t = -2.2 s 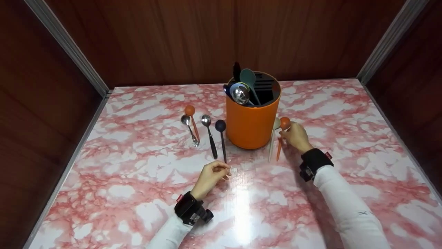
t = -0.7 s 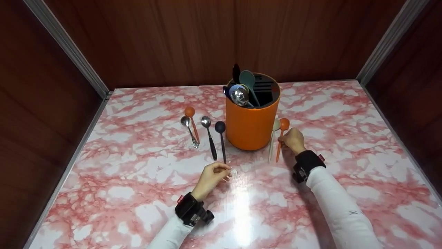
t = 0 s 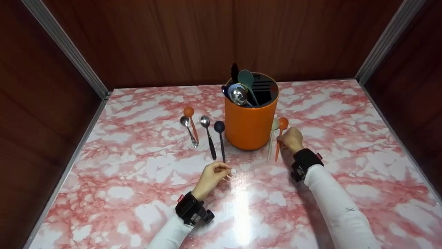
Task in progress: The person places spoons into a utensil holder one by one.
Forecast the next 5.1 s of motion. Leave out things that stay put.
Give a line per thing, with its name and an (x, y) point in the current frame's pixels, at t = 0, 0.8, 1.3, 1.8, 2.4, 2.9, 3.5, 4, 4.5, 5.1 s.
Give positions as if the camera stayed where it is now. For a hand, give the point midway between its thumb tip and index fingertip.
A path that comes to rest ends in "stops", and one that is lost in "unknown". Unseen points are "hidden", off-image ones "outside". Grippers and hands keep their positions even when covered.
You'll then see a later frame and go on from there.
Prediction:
orange plastic spoon: (280, 137) (285, 134) (293, 119) (295, 106) (299, 92) (297, 80) (286, 71) (269, 74) (264, 78) (246, 95)
right hand: (283, 138) (289, 130) (296, 117) (297, 107) (300, 94) (300, 83) (290, 71) (276, 74) (270, 80) (274, 82)

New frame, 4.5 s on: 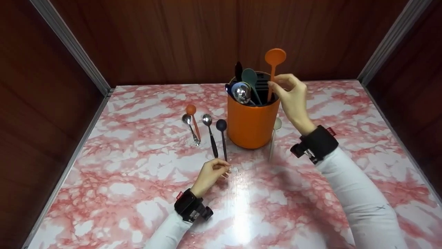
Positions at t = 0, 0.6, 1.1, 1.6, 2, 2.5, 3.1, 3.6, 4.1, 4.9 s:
orange plastic spoon: (272, 75) (245, 91) stops
left hand: (232, 164) (232, 164) (229, 161) (223, 153) (218, 144) (210, 137) (202, 127) (194, 125) stops
right hand: (274, 79) (277, 81) (283, 90) (289, 107) (294, 120) (294, 141) (300, 157) (302, 162) stops

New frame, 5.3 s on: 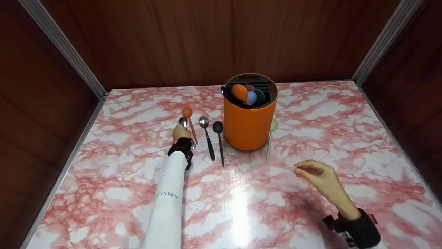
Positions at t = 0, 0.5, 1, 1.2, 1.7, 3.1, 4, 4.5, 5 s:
ornate silver spoon: (188, 131) (188, 133) (189, 132) (188, 129) (190, 125) (230, 142) (243, 151) (244, 152) (249, 146)
left hand: (190, 129) (191, 130) (194, 133) (194, 130) (195, 127) (235, 143) (247, 149) (248, 149) (243, 150)
right hand: (298, 167) (299, 167) (300, 168) (300, 169) (299, 169) (255, 168) (245, 163) (247, 163) (253, 157)

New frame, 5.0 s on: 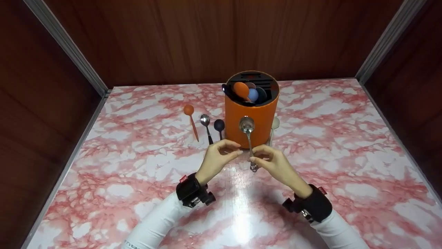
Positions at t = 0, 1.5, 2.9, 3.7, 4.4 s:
ornate silver spoon: (250, 143) (268, 99) (267, 73) hidden hidden
left hand: (244, 147) (231, 156) (230, 161) stops
right hand: (254, 155) (269, 113) (267, 84) (271, 88) (286, 92)

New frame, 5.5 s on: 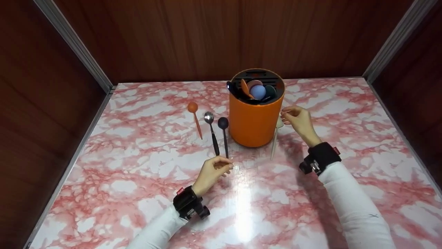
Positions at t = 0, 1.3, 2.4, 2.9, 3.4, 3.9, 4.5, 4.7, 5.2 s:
beige plastic spoon: (276, 136) (275, 136) (280, 138) (286, 135) (288, 128) (293, 119) (306, 100) (308, 93) (307, 83)
right hand: (285, 110) (281, 129) (282, 138) (287, 133) (292, 125) (296, 115) (309, 96) (311, 91) (309, 82)

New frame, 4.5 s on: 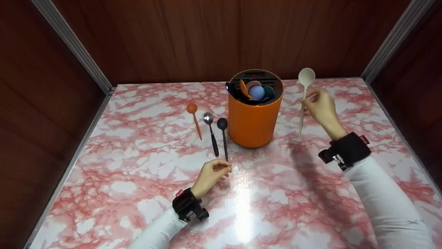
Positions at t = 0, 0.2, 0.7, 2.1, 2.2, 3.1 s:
beige plastic spoon: (304, 100) (306, 94) (305, 83) (296, 58) (296, 58) (285, 66)
right hand: (308, 97) (309, 92) (307, 82) (298, 57) (297, 57) (287, 66)

